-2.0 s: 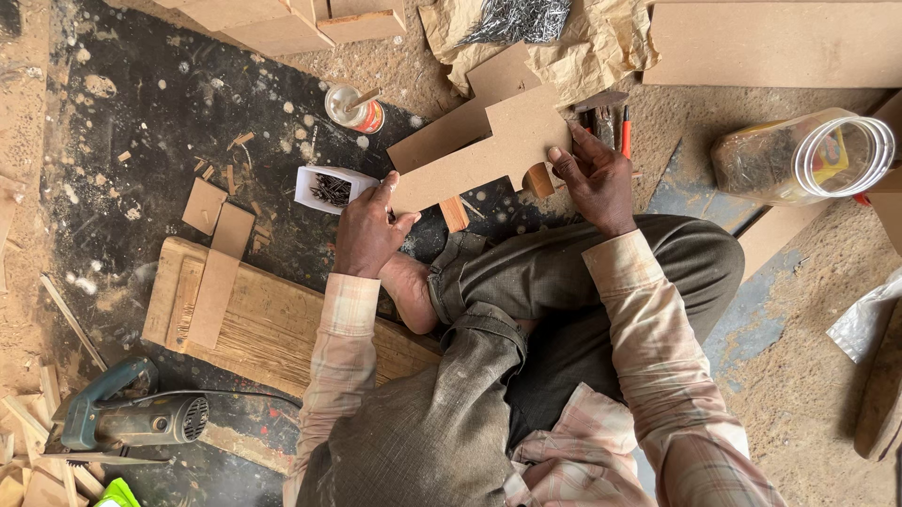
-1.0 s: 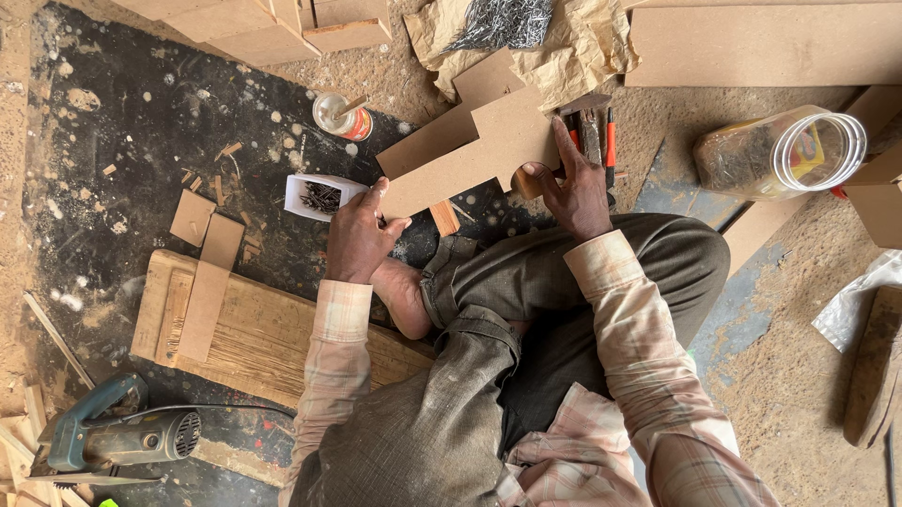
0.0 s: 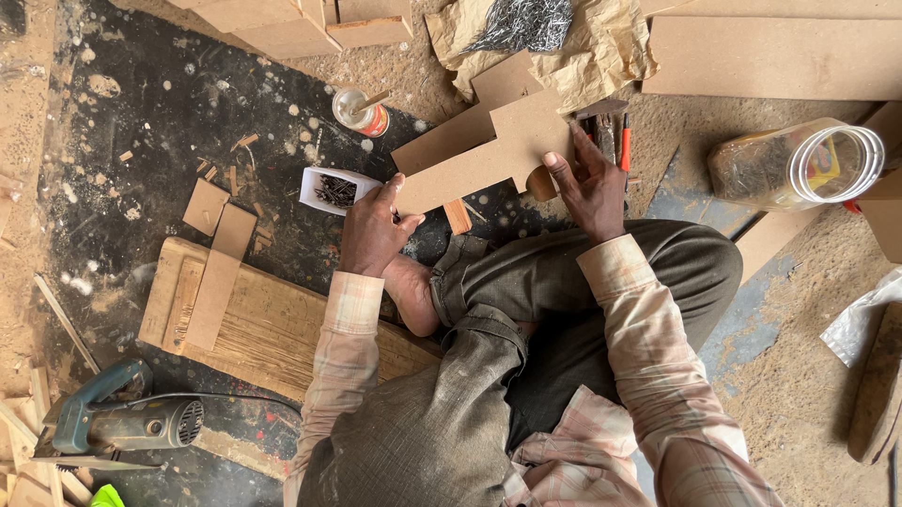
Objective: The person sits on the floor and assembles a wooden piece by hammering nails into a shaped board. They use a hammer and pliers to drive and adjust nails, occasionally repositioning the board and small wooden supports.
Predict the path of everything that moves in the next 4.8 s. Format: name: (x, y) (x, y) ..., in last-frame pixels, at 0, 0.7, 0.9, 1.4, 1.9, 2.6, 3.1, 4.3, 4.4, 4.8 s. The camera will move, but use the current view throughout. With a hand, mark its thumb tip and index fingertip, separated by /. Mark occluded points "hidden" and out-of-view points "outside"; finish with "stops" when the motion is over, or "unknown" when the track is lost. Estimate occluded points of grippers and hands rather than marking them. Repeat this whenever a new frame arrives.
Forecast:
truck-shaped MDF board: (490, 159) (495, 156) (498, 156) (507, 155) (508, 155) (505, 156) (502, 159) (489, 175) (490, 176) (483, 173)
left hand: (421, 221)/(398, 176) (430, 221)/(397, 174) (412, 211)/(402, 193) (421, 209)/(413, 201) (420, 206)/(416, 202) (418, 206)/(398, 185) (425, 224)/(412, 177) (478, 53)/(474, 47) (471, 46)/(472, 46) (476, 52)/(478, 48)
right hand: (547, 158)/(573, 120) (550, 152)/(575, 119) (553, 150)/(576, 117) (559, 150)/(585, 118) (561, 151)/(586, 117) (556, 151)/(586, 118) (555, 153)/(582, 120) (533, 176)/(565, 149) (533, 178)/(564, 150) (528, 175)/(557, 148)

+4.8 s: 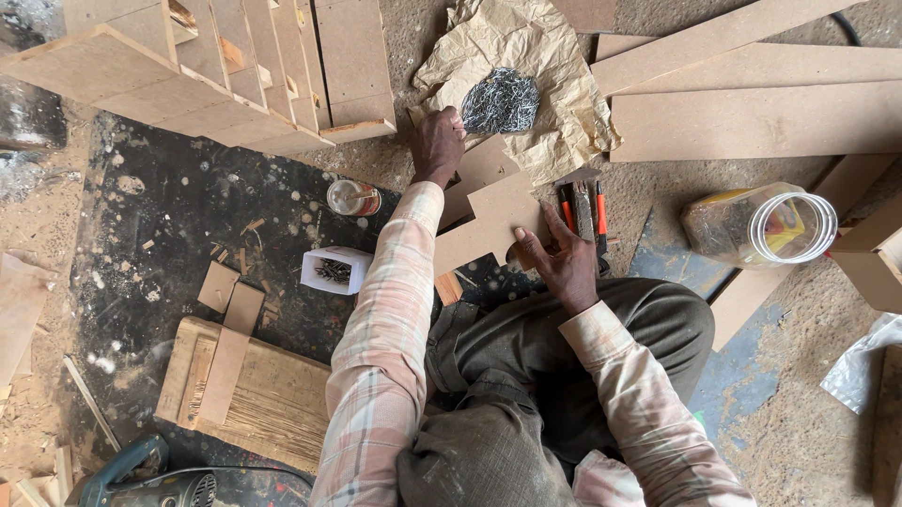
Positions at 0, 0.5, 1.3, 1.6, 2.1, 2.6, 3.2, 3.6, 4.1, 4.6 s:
truck-shaped MDF board: (476, 234) (473, 232) (499, 215) stops
left hand: (463, 124)/(464, 120) (466, 118)/(466, 108) (404, 259)/(385, 241) (418, 270)/(393, 247) (424, 270)/(403, 255) (425, 271)/(405, 253) (424, 275)/(406, 264) (425, 275)/(408, 264) (426, 274)/(409, 264) (426, 274)/(415, 268)
right hand: (518, 234)/(545, 205) (518, 230)/(544, 199) (546, 207)/(566, 173) (556, 206)/(575, 174) (556, 210)/(580, 177) stops

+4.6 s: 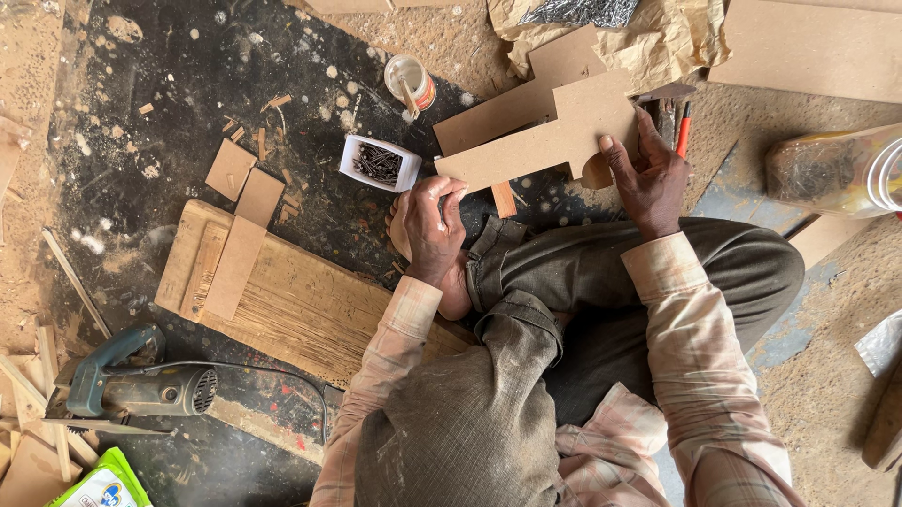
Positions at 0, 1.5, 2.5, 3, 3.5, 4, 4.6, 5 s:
truck-shaped MDF board: (545, 141) (542, 137) (564, 135) stops
hammer with wooden handle: (667, 117) (684, 125) (528, 198) (535, 190) (531, 193) (530, 190) (529, 197) (534, 155)
left hand: (456, 191)/(448, 182) (459, 195)/(468, 189) (485, 183)/(473, 176) (484, 179)/(475, 174) (484, 180)/(474, 178) (487, 180)/(473, 172) (478, 182)/(466, 169) (474, 185)/(463, 165)
right hand: (603, 142)/(637, 107) (679, 143)/(773, 95) (558, 233)/(556, 179) (561, 226)/(565, 171) (558, 226)/(561, 174) (556, 224)/(558, 173) (552, 225)/(556, 175) (537, 195)/(569, 140)

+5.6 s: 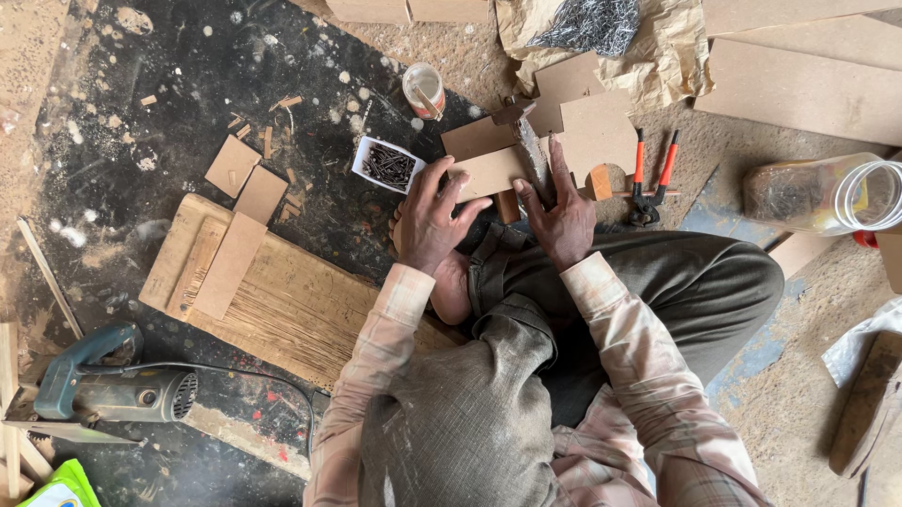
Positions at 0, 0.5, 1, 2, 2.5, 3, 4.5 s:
hammer with wooden handle: (530, 148) (531, 146) (531, 147) (533, 147) (535, 146) (531, 195) (525, 150)
left hand: (488, 202)/(464, 174) (472, 203)/(467, 152) (460, 211)/(488, 140) (466, 209)/(475, 156) (471, 206)/(472, 148) (476, 207)/(478, 152) (464, 195)/(480, 155)
right hand: (515, 185)/(559, 139) (514, 184)/(559, 136) (514, 187)/(561, 140) (514, 186)/(560, 138) (515, 185)/(561, 138) (547, 231)/(554, 188) (514, 187)/(565, 137)

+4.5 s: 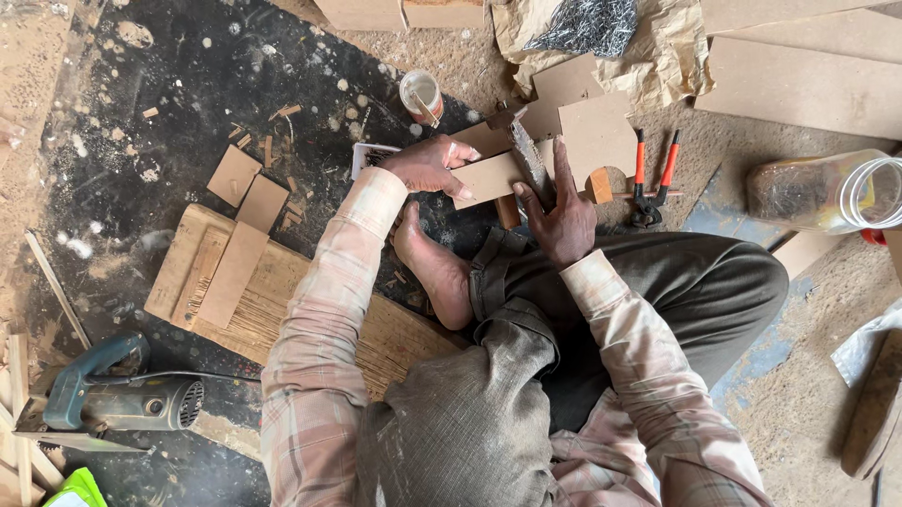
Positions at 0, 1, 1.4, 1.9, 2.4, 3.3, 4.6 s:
truck-shaped MDF board: (548, 158) (548, 157) (543, 155) (545, 155) (555, 156) (538, 158) (572, 153)
hammer with wooden handle: (526, 152) (525, 150) (683, 122) (684, 145) (695, 144) (701, 157) (701, 157)
orange-handled pliers: (650, 189) (650, 189) (650, 189) (650, 189) (678, 170) (506, 178) (439, 199)
left hand: (465, 199)/(481, 157) (468, 210)/(460, 155) (461, 209)/(455, 160) (456, 210)/(451, 159) (472, 208)/(467, 156) (483, 205)/(478, 154) (492, 201)/(485, 156)
right hand: (516, 189)/(565, 139) (515, 188)/(564, 138) (649, 157)/(703, 133) (627, 176)/(699, 130) (699, 151)/(747, 130) (633, 136)/(589, 151) (517, 174)/(503, 170)

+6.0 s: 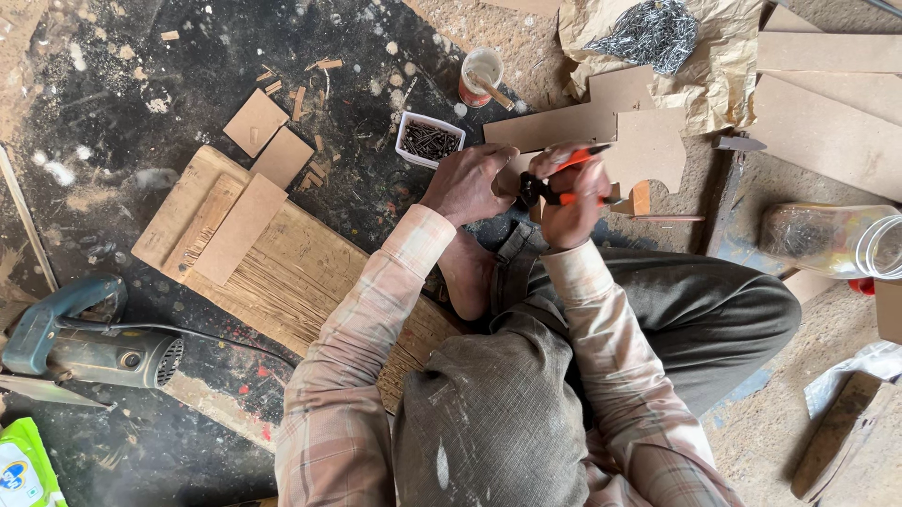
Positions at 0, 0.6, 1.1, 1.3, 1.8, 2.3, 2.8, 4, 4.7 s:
truck-shaped MDF board: (613, 159) (621, 154) (597, 152) (595, 154) (607, 160) (558, 190) (577, 180) (570, 176) (572, 186)
orange-handled pliers: (557, 180) (568, 175) (587, 171) (580, 169) (580, 172) (609, 181) (690, 197) hidden (671, 180)
left hand: (509, 195)/(511, 153) (505, 199)/(511, 154) (503, 207)/(503, 145) (497, 218)/(495, 140) (518, 190)/(530, 166) (491, 190)/(504, 178) (475, 216)/(490, 209) (464, 208)/(484, 197) (465, 204)/(461, 182)
right hand: (599, 163)/(565, 155) (636, 146)/(588, 149) (676, 143)/(623, 143) (667, 145)/(616, 145) (671, 150)/(611, 138) (707, 158)/(638, 130) (690, 171)/(668, 176) (638, 194)/(666, 167) (638, 199)/(650, 173)

